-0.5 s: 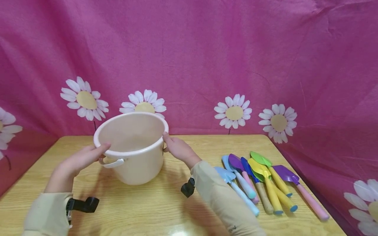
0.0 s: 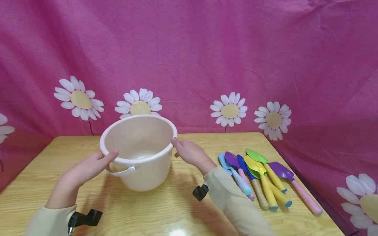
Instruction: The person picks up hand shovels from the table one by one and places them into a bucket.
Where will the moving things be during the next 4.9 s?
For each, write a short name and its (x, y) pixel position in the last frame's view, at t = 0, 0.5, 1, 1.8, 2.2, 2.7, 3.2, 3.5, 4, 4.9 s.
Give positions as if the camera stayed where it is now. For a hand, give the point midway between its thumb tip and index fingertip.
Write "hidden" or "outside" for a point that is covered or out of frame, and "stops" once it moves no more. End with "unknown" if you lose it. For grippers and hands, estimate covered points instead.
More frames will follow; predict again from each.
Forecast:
white plastic bucket: (139, 153) (148, 157) stops
dark blue shovel with wooden handle: (253, 180) (253, 180) (253, 180) (253, 180) (253, 180) (252, 179) (252, 180) (252, 178) (249, 171) (230, 147)
left hand: (123, 154) (132, 156) stops
right hand: (175, 141) (188, 145) (202, 159) (234, 167) (244, 171) (254, 178) (252, 180) (253, 181) (251, 173) (237, 151)

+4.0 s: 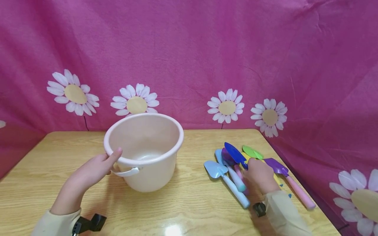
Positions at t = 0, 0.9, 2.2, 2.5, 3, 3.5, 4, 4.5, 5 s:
dark blue shovel with wooden handle: (246, 167) (227, 143) (177, 132) (171, 135) (167, 142) (166, 148) (167, 148) (143, 156) (143, 156)
right hand: (247, 170) (233, 148) (182, 130) (176, 131) (169, 136) (171, 136) (178, 126) (194, 131) (207, 138)

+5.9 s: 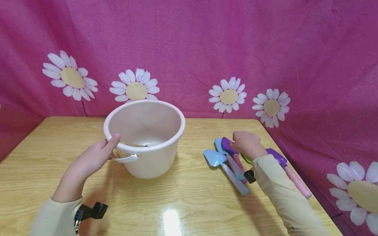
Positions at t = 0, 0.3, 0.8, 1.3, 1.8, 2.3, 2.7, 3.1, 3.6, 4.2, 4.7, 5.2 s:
yellow shovel: (258, 161) (258, 161) (258, 161) (260, 160) (261, 160) (261, 158) (258, 153) (255, 148) (249, 135) (227, 116) (197, 113) (187, 119)
right hand: (235, 144) (241, 150) (251, 162) (258, 163) (260, 166) (259, 165) (259, 159) (257, 152) (250, 140) (229, 121) (206, 117) (194, 118)

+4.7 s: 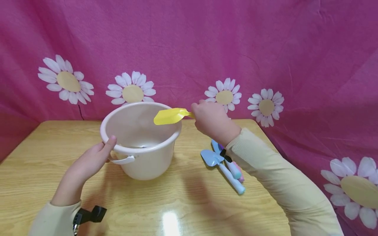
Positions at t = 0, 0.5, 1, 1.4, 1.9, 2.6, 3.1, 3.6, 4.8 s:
yellow shovel: (192, 114) (183, 120) (176, 126) (168, 134) (166, 139) stops
right hand: (201, 117) (190, 119) (179, 126) (168, 129) (170, 127) (180, 128) (188, 124) (203, 128) (246, 146)

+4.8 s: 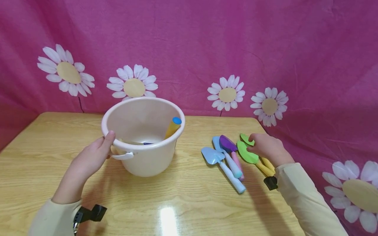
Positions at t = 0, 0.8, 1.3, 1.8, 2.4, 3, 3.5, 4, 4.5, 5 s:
green shovel with yellow handle: (260, 152) (260, 152) (260, 152) (260, 152) (260, 141) (240, 121) (217, 110) (188, 113) (172, 121) (164, 131)
right hand: (248, 146) (269, 164) unknown

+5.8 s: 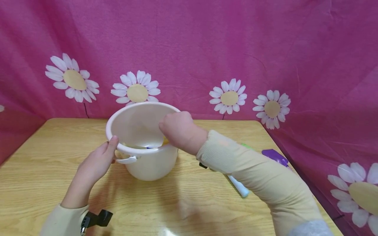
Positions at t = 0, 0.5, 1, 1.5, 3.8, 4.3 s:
right hand: (175, 130) (187, 128) (209, 133) (224, 135) unknown

